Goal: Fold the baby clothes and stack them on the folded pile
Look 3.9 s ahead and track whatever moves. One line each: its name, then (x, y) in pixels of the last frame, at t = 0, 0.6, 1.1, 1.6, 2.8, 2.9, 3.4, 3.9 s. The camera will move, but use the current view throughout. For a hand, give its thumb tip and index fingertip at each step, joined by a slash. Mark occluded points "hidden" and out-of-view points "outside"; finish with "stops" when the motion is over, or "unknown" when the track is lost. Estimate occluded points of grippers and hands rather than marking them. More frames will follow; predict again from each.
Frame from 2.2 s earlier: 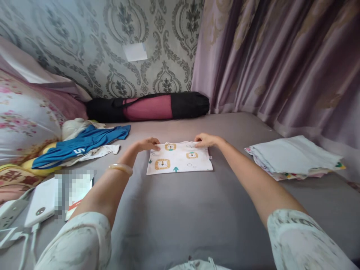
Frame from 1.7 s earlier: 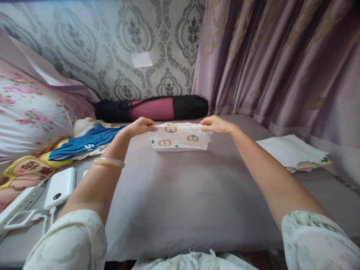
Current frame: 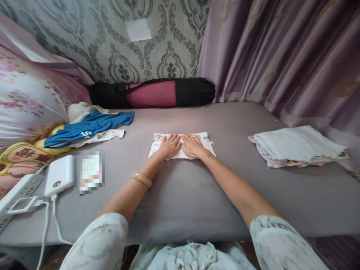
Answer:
left hand: (180, 143)/(180, 136) (180, 145)/(180, 138) (180, 146)/(177, 138) (176, 143)/(169, 137) (156, 143)/(158, 138) (153, 143)/(156, 138) (148, 145)/(152, 138) (151, 144)/(153, 141)
right hand: (183, 144)/(181, 136) (183, 145)/(182, 137) (187, 144)/(187, 136) (191, 143)/(193, 136) (179, 142)/(181, 134) (174, 142)/(177, 135) (157, 143)/(160, 136) (159, 141)/(159, 134)

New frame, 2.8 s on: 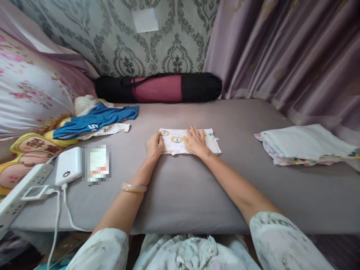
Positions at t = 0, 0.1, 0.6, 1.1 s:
left hand: (161, 138)/(163, 134) (159, 138)/(162, 134) (154, 140)/(158, 133) (157, 139)/(158, 136)
right hand: (184, 138)/(187, 130) (180, 138)/(182, 131) (163, 138)/(165, 131) (165, 136)/(165, 130)

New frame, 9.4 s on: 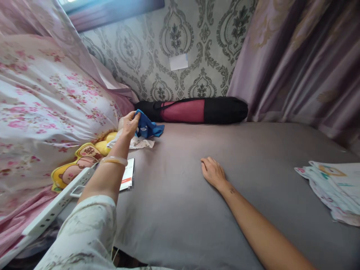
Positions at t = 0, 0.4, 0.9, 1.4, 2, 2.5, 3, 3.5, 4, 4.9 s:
blue Pepsi T-shirt: (152, 133) (175, 134) (190, 150) (219, 156) (235, 156) (221, 166) (223, 161) (226, 162) (227, 163) (227, 170)
right hand: (204, 164)/(200, 162) (207, 160)/(203, 155) (225, 152)/(221, 146) (254, 146)/(249, 143) (268, 147)/(263, 144) (245, 168)/(237, 164) (242, 148)/(241, 152) (248, 151)/(251, 156) (248, 151)/(251, 156) (252, 156)/(249, 156)

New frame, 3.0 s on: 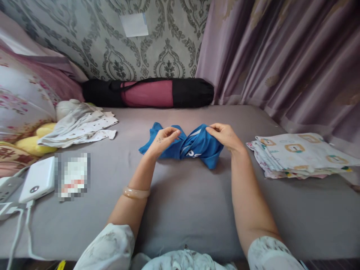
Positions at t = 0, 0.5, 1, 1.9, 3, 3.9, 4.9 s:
blue Pepsi T-shirt: (184, 145) (190, 145) (191, 145) (189, 148) (177, 111) (182, 104) (155, 140)
left hand: (183, 132)/(182, 135) (180, 146)/(180, 142) (182, 145)/(182, 143) (166, 129)/(164, 132) (120, 41)/(116, 40) unknown
right hand: (205, 129)/(205, 133) (212, 131)/(214, 136) (212, 132)/(215, 136) (213, 136)/(211, 137) (245, 40)/(241, 48) (237, 34)/(230, 42) unknown

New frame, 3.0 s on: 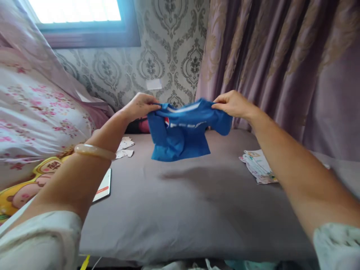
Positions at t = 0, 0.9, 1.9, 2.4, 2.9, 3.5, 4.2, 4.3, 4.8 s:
blue Pepsi T-shirt: (184, 130) (186, 128) (180, 137) (183, 182) (185, 184) (184, 179) stops
right hand: (213, 100)/(213, 102) (212, 95)/(210, 97) (233, 80)/(229, 84) (201, 137)/(201, 139) (199, 147)/(200, 148) (196, 144)/(197, 144) (197, 139)/(198, 145) (201, 139)/(202, 145) (206, 145)/(212, 148)

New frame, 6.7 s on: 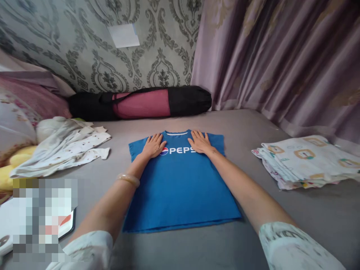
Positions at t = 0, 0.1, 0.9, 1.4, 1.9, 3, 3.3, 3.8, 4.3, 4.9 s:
left hand: (166, 142)/(163, 135) (165, 142)/(163, 135) (165, 236)/(171, 215) (131, 234)/(130, 209) (129, 227)/(134, 208) (125, 238)/(137, 224) (125, 242)/(135, 231) (165, 174)/(167, 166) (165, 189)/(163, 172) (136, 222)/(143, 200)
right hand: (189, 139)/(191, 132) (189, 138)/(191, 132) (226, 222)/(214, 202) (237, 217)/(227, 209) (229, 207)/(232, 209) (248, 221)/(240, 224) (251, 226)/(246, 233) (197, 164)/(195, 161) (203, 188)/(201, 170) (233, 232)/(221, 211)

